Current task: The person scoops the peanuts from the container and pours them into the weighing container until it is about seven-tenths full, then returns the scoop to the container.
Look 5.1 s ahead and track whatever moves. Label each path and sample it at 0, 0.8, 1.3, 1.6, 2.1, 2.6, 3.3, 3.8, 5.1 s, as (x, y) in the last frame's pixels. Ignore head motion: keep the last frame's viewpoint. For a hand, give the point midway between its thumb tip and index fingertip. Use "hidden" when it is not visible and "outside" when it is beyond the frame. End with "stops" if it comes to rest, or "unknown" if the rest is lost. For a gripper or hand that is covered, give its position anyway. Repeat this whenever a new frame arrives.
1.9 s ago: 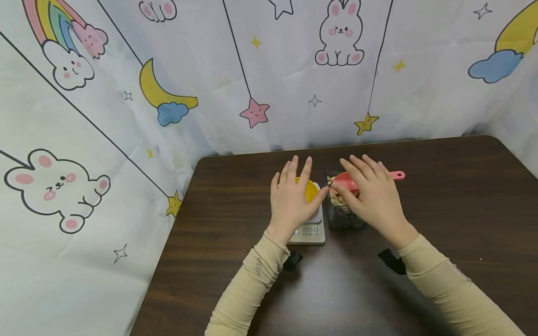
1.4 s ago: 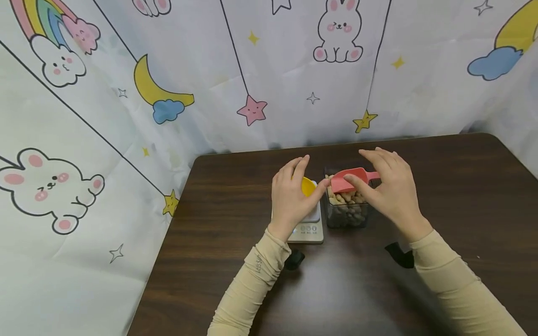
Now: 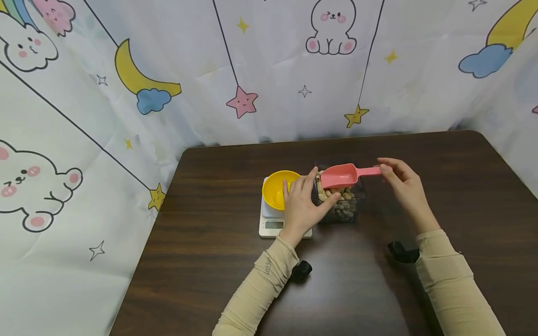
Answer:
right hand: (383, 164) (384, 167) (387, 162) (384, 154) (374, 158) (375, 161) (377, 167) (377, 169) (376, 175)

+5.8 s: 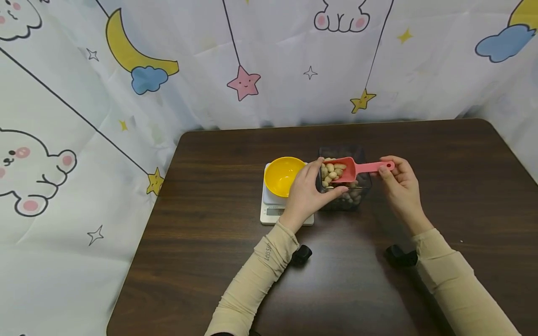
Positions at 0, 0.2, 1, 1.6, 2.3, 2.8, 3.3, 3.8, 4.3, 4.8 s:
pink plastic scoop: (352, 169) (351, 168) (354, 169) (359, 169) (356, 170) (356, 170) (357, 169) (357, 169) (357, 167) (351, 154)
scoopful of peanuts: (333, 171) (334, 172) (335, 172) (338, 169) (337, 172) (338, 170) (338, 170) (338, 169) (339, 167) (332, 154)
left hand: (337, 173) (337, 173) (336, 173) (336, 173) (336, 172) (337, 172) (336, 172) (336, 172) (335, 172) (322, 162)
right hand: (384, 164) (384, 163) (387, 166) (395, 167) (388, 169) (389, 170) (390, 170) (387, 171) (389, 169) (385, 153)

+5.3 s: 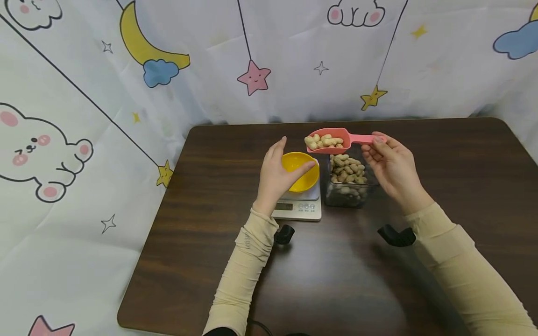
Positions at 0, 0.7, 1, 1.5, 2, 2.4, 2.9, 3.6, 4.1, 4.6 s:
pink plastic scoop: (341, 140) (327, 145) (324, 149) (321, 153) (320, 152) (324, 150) (335, 140) (371, 130) (377, 140) (372, 151)
scoopful of peanuts: (324, 142) (311, 149) (309, 154) (307, 161) (294, 178) stops
left hand: (301, 151) (291, 167) (292, 173) (293, 174) (293, 173) (294, 171) (298, 161) (327, 156) (345, 161) (347, 166)
right hand: (376, 136) (357, 137) (352, 140) (346, 140) (345, 137) (351, 134) (369, 125) (410, 117) (414, 124) (393, 138)

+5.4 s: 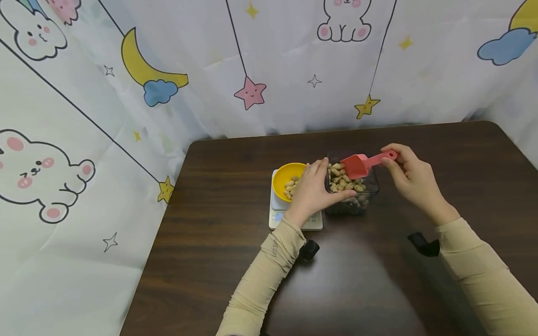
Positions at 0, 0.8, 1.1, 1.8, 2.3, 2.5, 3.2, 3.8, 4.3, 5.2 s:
pink plastic scoop: (363, 164) (357, 166) (357, 169) (351, 169) (354, 173) (355, 173) (359, 177) (359, 173) (362, 179) (361, 179)
right hand: (385, 156) (384, 154) (384, 158) (380, 162) (384, 161) (385, 163) (393, 170) (396, 171) stops

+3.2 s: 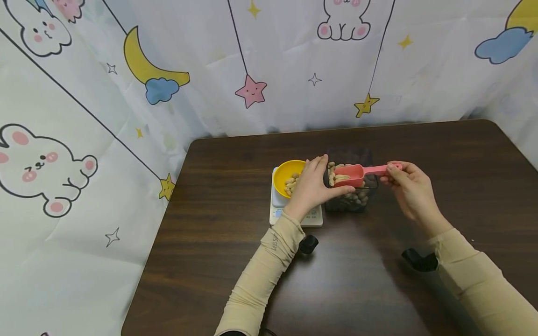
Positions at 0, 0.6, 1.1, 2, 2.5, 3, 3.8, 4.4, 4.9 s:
pink plastic scoop: (358, 174) (359, 169) (361, 175) (361, 175) (361, 172) (365, 171) (363, 169) (362, 157) (349, 150)
scoopful of peanuts: (339, 177) (340, 172) (340, 178) (339, 178) (340, 172) (343, 169) (344, 169) (343, 158) (330, 153)
right hand: (391, 166) (395, 168) (394, 169) (394, 171) (394, 171) (397, 171) (396, 169) (397, 157) (383, 145)

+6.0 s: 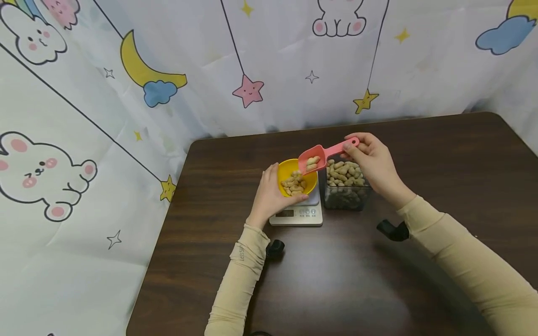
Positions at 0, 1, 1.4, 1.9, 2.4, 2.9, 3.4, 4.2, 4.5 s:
pink plastic scoop: (322, 156) (332, 143) (363, 132) (375, 144) (370, 154) (367, 154) (362, 160) (357, 164) (362, 161)
scoopful of peanuts: (310, 165) (293, 181) stops
left hand: (293, 178) (296, 168) (316, 162) (344, 165) stops
right hand: (347, 141) (366, 128) (403, 115) (407, 124) (394, 135) (379, 142) (370, 151) (376, 158) (375, 157)

